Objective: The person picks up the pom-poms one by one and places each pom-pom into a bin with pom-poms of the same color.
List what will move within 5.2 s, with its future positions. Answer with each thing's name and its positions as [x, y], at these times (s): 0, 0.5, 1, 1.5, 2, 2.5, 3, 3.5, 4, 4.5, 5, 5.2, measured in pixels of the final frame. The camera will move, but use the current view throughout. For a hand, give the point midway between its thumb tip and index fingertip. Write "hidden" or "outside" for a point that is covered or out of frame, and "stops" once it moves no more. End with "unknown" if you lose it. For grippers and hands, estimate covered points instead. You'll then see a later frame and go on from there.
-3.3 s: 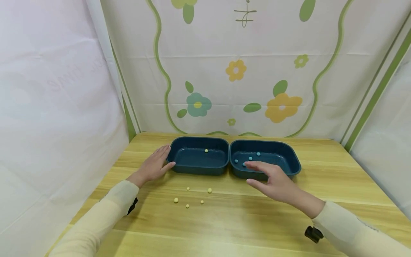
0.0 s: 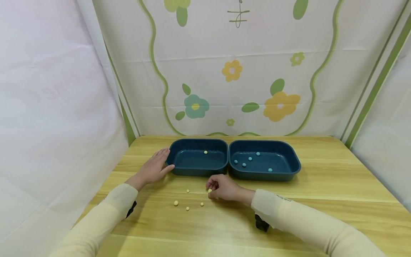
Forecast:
yellow pom-pom: [210, 191] [206, 186] [203, 168] [203, 156] [203, 152] [204, 153] [204, 153] [198, 159] stops
right hand: [207, 194] [204, 188] [201, 171] [201, 157] [201, 153] [202, 153] [203, 153] [204, 151] [200, 152] [195, 166] [194, 187] [194, 193]

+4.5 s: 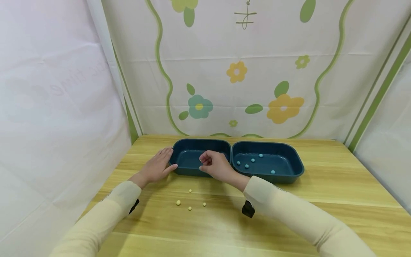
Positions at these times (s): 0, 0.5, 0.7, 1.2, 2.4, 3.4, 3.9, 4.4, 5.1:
small yellow pom-pom: [205, 204] [205, 204] [205, 204] hidden [205, 203] [203, 192] [202, 177] [206, 159] [208, 148]
right hand: [199, 166] [197, 187] [197, 193] [200, 202] [202, 207] [199, 196] [198, 180] [203, 160] [205, 149]

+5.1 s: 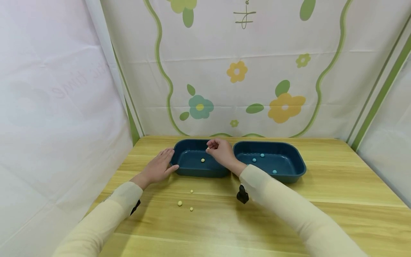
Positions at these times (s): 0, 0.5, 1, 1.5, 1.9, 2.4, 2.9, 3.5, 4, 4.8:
small yellow pom-pom: [208, 148] [208, 146] [209, 150] [209, 151] [221, 158] stops
right hand: [206, 149] [207, 147] [207, 149] [207, 151] [207, 150] [206, 148] [204, 147] [193, 168] [185, 192] [188, 208]

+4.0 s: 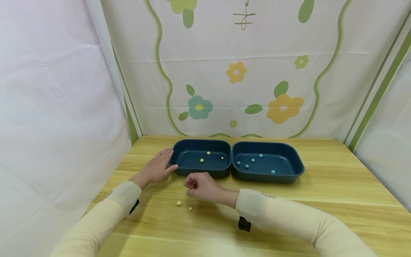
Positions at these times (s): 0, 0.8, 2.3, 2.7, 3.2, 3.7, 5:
small yellow pom-pom: [190, 208] hidden [191, 208] [191, 204] [191, 190] [196, 168] [207, 151]
right hand: [184, 192] [187, 207] [187, 213] [188, 209] [189, 193] [193, 169] [206, 152]

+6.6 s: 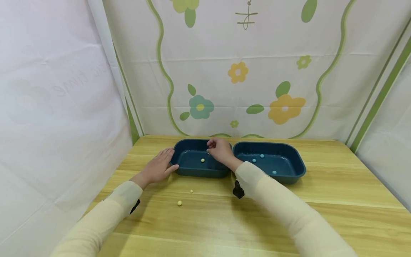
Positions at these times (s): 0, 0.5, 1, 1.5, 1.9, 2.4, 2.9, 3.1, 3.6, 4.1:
right hand: [207, 149] [202, 154] [194, 166] [188, 184] [186, 190] [188, 193] stops

